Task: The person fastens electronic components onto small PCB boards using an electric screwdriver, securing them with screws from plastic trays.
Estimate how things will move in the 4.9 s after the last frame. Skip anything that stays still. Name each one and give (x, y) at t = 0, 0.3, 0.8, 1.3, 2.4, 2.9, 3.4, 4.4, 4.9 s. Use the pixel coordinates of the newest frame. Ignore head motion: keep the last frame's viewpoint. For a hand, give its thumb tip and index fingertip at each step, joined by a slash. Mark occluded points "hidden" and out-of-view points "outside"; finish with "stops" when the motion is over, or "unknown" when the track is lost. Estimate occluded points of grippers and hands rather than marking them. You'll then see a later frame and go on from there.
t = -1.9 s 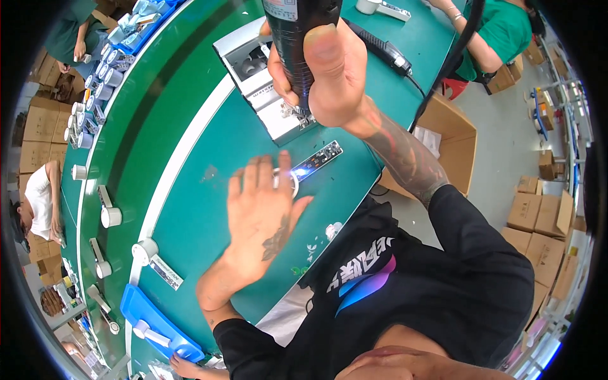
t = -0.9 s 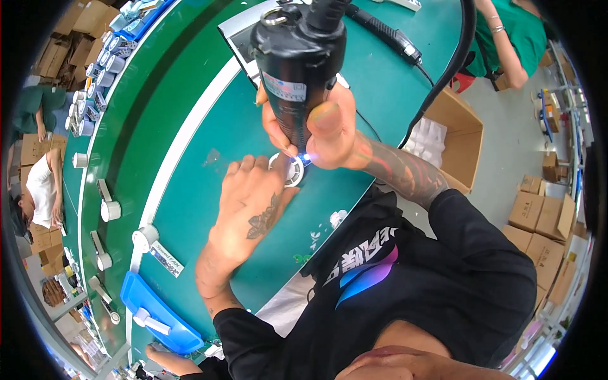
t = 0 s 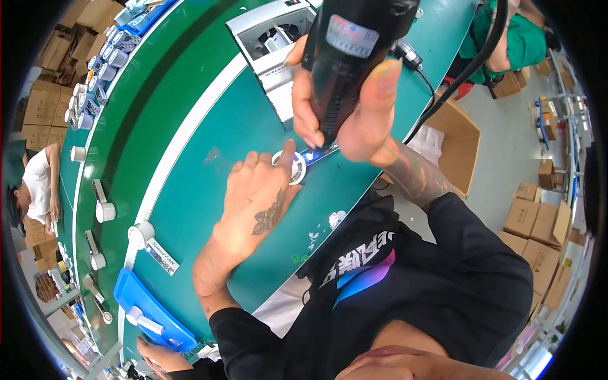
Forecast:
black electric screwdriver: (347, 59) (324, 72) (338, 5) (313, 24) (334, 124) (471, 129) (421, 149) (330, 5) (350, 42)
white scoop-shaped housing with circuit board: (306, 159) (299, 165) (296, 161) (316, 149) (308, 165) (204, 151) (135, 111) stops
white scoop-shaped housing with circuit board: (151, 245) (151, 245) (151, 245) (151, 245) (151, 245) hidden hidden (303, 159) (310, 141)
left hand: (292, 188)/(288, 146) (290, 191)/(285, 160) (293, 187)/(292, 145) (293, 190)/(289, 146) (293, 189)/(282, 173) (202, 181)/(192, 157) (139, 126)/(117, 124) (271, 149)/(260, 178) (306, 163)/(293, 148)
right hand: (412, 69)/(286, 58) (374, 89)/(274, 85) (503, 38)/outside outside (339, 173)/(286, 126) (492, 169)/(416, 106) (470, 154)/(395, 123) (402, 5)/(284, 1) (405, 49)/(304, 41)

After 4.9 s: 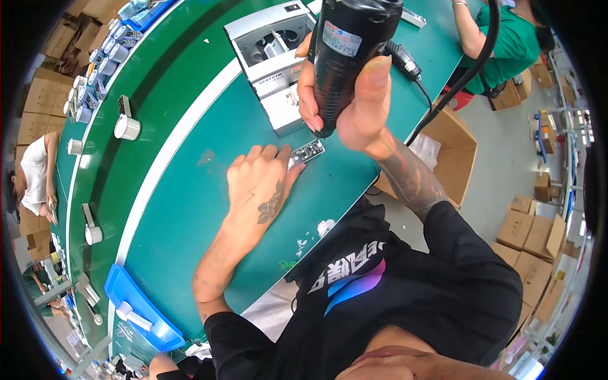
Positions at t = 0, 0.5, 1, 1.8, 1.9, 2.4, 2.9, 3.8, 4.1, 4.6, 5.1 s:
black electric screwdriver: (344, 55) (342, 58) (416, 48) (355, 62) (362, 71) (382, 85) (405, 38) (279, 69) (286, 73) (332, 72) (336, 29)
white scoop-shaped housing with circuit board: (295, 159) (297, 155) (296, 156) (298, 161) (297, 161) (297, 160) (319, 157) (291, 168) (292, 167) (298, 166) (302, 161)
left hand: (297, 170)/(285, 155) (299, 169)/(287, 160) (297, 170)/(287, 162) (298, 170)/(287, 162) (299, 171)/(288, 162) (300, 171)/(288, 163) (315, 167)/(302, 153) (284, 191)/(265, 156) (283, 190)/(265, 158) (285, 191)/(268, 161) (289, 192)/(270, 152)
right hand: (399, 66)/(298, 51) (387, 71)/(298, 59) (443, 56)/(320, 39) (399, 69)/(310, 60) (411, 79)/(313, 61) (428, 115)/(329, 80) (472, 53)/(338, 18) (319, 80)/(246, 75) (324, 93)/(246, 75) (389, 105)/(278, 74) (397, 21)/(298, 13)

